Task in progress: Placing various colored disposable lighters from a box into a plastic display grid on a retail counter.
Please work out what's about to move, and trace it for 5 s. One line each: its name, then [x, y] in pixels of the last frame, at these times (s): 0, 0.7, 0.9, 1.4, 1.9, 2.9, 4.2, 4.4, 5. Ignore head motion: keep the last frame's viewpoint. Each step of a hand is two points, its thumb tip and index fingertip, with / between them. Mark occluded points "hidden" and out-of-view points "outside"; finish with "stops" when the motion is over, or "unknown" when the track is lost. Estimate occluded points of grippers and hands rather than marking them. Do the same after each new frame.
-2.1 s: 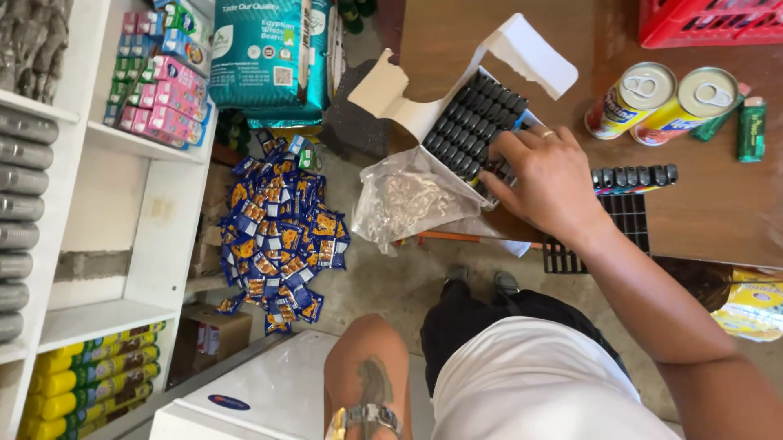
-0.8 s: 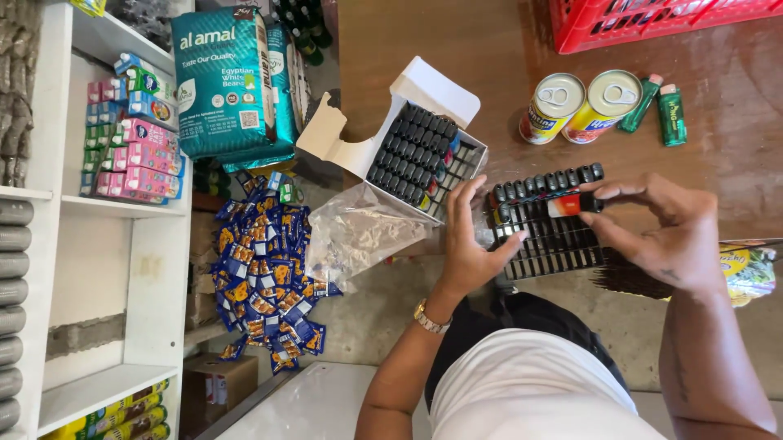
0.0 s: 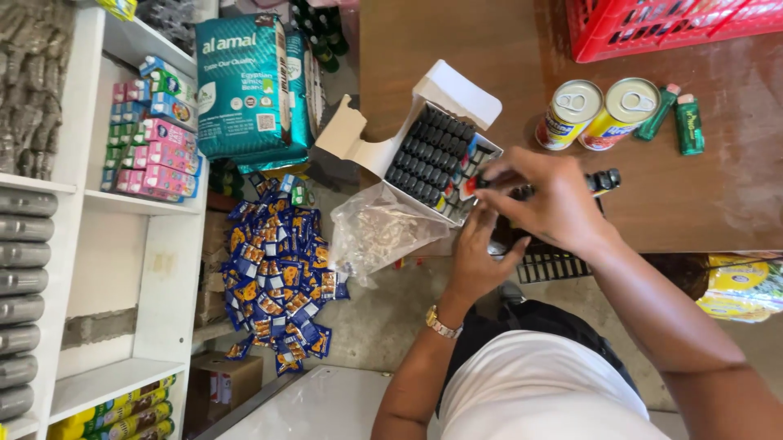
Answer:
clear plastic wrapper: [382, 232] [382, 232] [382, 232] [382, 232] [382, 232] [423, 227] [397, 227] stops
yellow lighter: hidden hidden hidden [447, 204] [457, 205] [539, 222] hidden hidden [513, 219]
yellow lighter: hidden hidden hidden hidden hidden hidden hidden [457, 192] [489, 178]
left hand: [527, 239]/[501, 195] [528, 249]/[509, 205] [524, 249]/[517, 210] [530, 246]/[513, 206] [505, 250]/[498, 231] [462, 211]/[420, 195] [464, 234]/[463, 219] [451, 234]/[447, 221] [459, 240]/[441, 217]
right hand: [486, 195]/[492, 175] [448, 208]/[452, 188] [432, 214]/[441, 191] [444, 197]/[456, 182] [490, 206]/[485, 198] [569, 241]/[561, 225] [466, 210]/[462, 188] [452, 209]/[458, 185] [498, 194]/[513, 162]

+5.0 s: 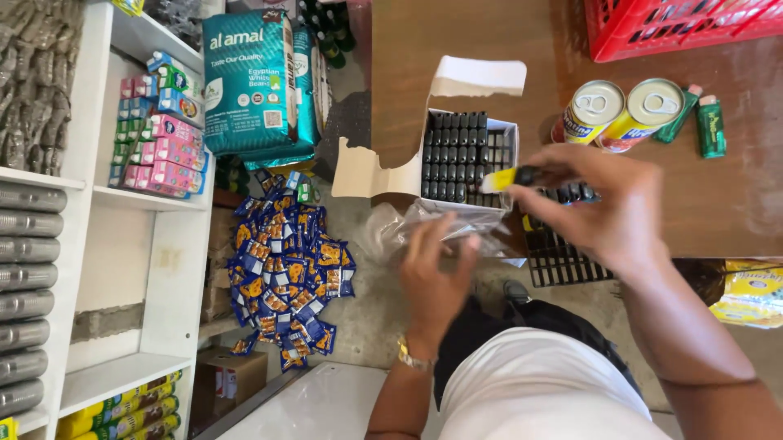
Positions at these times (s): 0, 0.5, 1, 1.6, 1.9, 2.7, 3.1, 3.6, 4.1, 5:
black plastic display grid: [573, 238] [573, 238] [591, 233] [582, 232] [591, 229] [583, 229] [585, 232] [589, 228] [588, 227] [584, 238]
clear plastic wrapper: [416, 230] [424, 216] [412, 220] stops
yellow lighter: [509, 178] [594, 205] [568, 221] hidden hidden hidden hidden hidden hidden hidden
yellow lighter: hidden hidden hidden hidden hidden [454, 179] [608, 194] [587, 212] [570, 217] [557, 218]
left hand: [475, 240]/[455, 217] [439, 210]/[395, 180] [552, 233]/[560, 215] [554, 236]/[560, 222] [549, 242]/[548, 230] [555, 234]/[554, 221] [560, 227]/[569, 210] [558, 222]/[565, 207] [556, 228]/[567, 204] [539, 235]/[538, 214]
right hand: [518, 195]/[534, 162] [618, 210]/[646, 199] [572, 236]/[576, 211] [578, 225]/[567, 194] [475, 208]/[464, 189] [452, 192]/[459, 170] [637, 204]/[661, 166] [586, 225]/[591, 198] [578, 226]/[575, 203] [568, 236]/[568, 206]

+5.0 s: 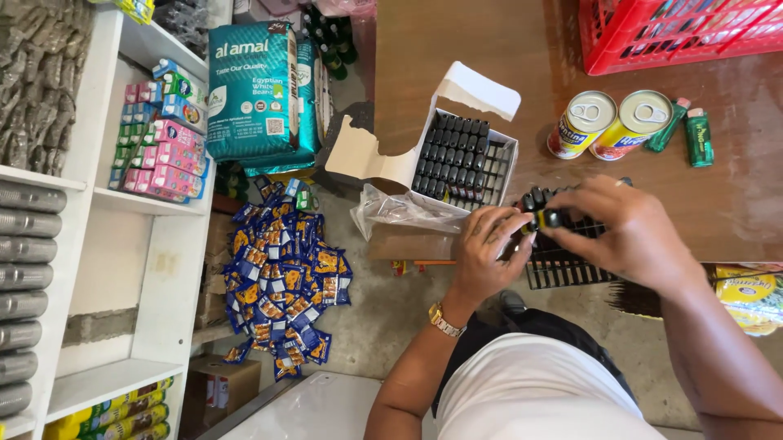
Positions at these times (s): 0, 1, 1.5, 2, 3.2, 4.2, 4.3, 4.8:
black plastic display grid: [573, 238] [573, 235] [575, 239] [575, 238] [571, 235] [588, 232] [581, 232] [572, 238]
clear plastic wrapper: [404, 213] [404, 213] [404, 213] [404, 213] [404, 213] [404, 213] [404, 213] [387, 245]
yellow lighter: hidden hidden hidden hidden [471, 175] [579, 216] [581, 216] hidden
left hand: [530, 236]/[528, 215] [530, 233]/[528, 213] [532, 233]/[528, 212] [533, 235]/[529, 214] [487, 232]/[466, 212] [565, 246]/[572, 223] [563, 244]/[572, 222] [455, 229]/[445, 210]
right hand: [557, 237]/[557, 208] [556, 237]/[540, 219] [550, 231]/[547, 213] [549, 237]/[540, 216] [484, 172]/[494, 144] [579, 226]/[574, 205] [582, 226]/[574, 202] [440, 210]/[439, 195]

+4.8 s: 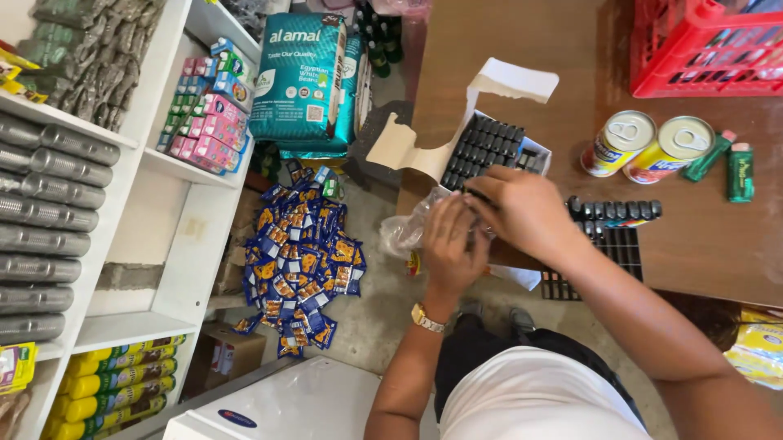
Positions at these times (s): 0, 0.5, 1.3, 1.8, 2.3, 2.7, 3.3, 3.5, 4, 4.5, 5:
black plastic display grid: [596, 251] [596, 251] [615, 250] [604, 248] [597, 249] [593, 247] [593, 247] [593, 247] [593, 247] [612, 254] [607, 249]
clear plastic wrapper: [414, 229] [422, 218] [443, 223] [443, 223] [443, 223] [416, 235] [423, 229] [425, 225] [431, 226] [448, 226] [448, 226]
yellow lighter: hidden [462, 175] [655, 226] [620, 231] hidden hidden hidden hidden hidden hidden hidden
yellow lighter: hidden hidden hidden hidden hidden hidden [454, 174] [454, 176] [479, 165] [675, 232] [616, 224]
left hand: [481, 225]/[474, 205] [474, 224]/[470, 208] [572, 252]/[582, 228] [589, 251]/[607, 227] [567, 253]/[582, 229] [461, 215]/[449, 188] [465, 213]/[463, 195] [467, 214]/[465, 192] [464, 212]/[463, 195] [619, 247]/[622, 220] [601, 240]/[612, 230]
right hand: [470, 202]/[471, 189] [458, 192]/[473, 178] [689, 247]/[708, 208] [621, 244]/[625, 218] [607, 233]/[607, 200] [451, 187]/[456, 180] [457, 187]/[453, 169] [457, 191]/[454, 171] [489, 156]/[490, 141] [702, 222]/[721, 207] [624, 227]/[631, 216]

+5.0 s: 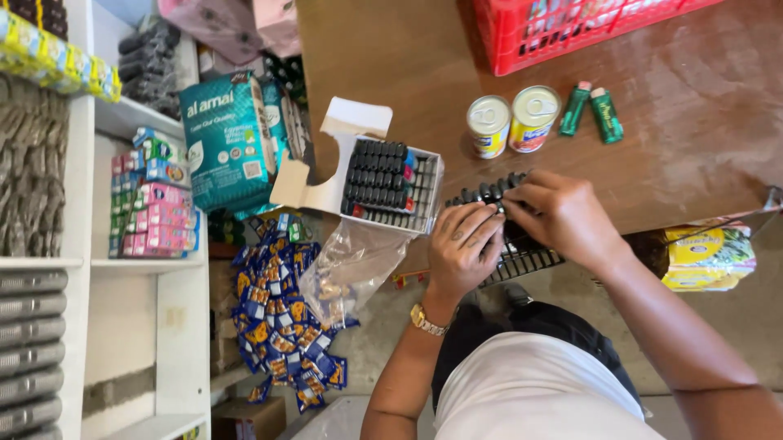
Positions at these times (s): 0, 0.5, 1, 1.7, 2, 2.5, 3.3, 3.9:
yellow lighter: [529, 182] [529, 182] [530, 193] [517, 212] [518, 216] hidden hidden hidden
left hand: [497, 227]/[500, 216] [503, 229]/[496, 217] [499, 224]/[503, 208] [500, 233]/[505, 211] [512, 248]/[510, 222] [519, 253]/[516, 227] [512, 265]/[521, 239] [517, 266]/[523, 247]
right hand: [512, 209]/[514, 197] [523, 188]/[526, 157] [541, 201]/[546, 169] [523, 226]/[531, 211] [526, 224]/[530, 208] [531, 220]/[516, 210] [496, 204]/[479, 180] [493, 215]/[472, 193]

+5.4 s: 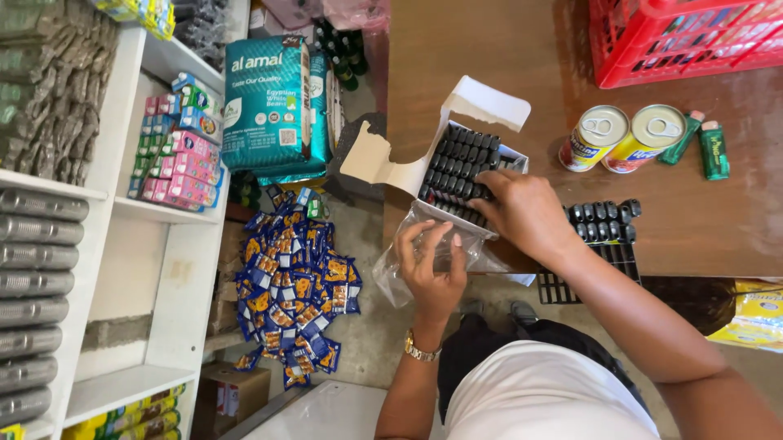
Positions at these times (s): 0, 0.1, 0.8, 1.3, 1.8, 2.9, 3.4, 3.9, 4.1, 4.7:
black plastic display grid: [591, 253] [591, 253] [600, 248] [591, 249] [592, 248] [590, 230] [590, 230] [606, 226] [604, 227] [597, 232]
red lighter: [478, 192] [492, 184] [560, 254] [542, 253] [546, 249] hidden hidden hidden hidden hidden
red lighter: hidden hidden hidden hidden hidden [463, 192] [537, 204] [586, 229] [584, 231] [581, 233]
left hand: [454, 237]/[447, 223] [460, 234]/[454, 221] [543, 264]/[545, 243] [549, 266]/[543, 243] [547, 269]/[549, 243] [535, 262]/[512, 238] [530, 259]/[516, 237] [572, 247]/[576, 219] [573, 249]/[580, 221] [569, 250]/[575, 225]
right hand: [476, 204]/[484, 184] [485, 201]/[493, 174] [568, 271]/[562, 242] [558, 271]/[548, 239] [563, 274]/[548, 232] [455, 199]/[470, 181] [552, 217]/[559, 177] [589, 243]/[593, 219] [583, 248]/[587, 225] [595, 249]/[590, 228]

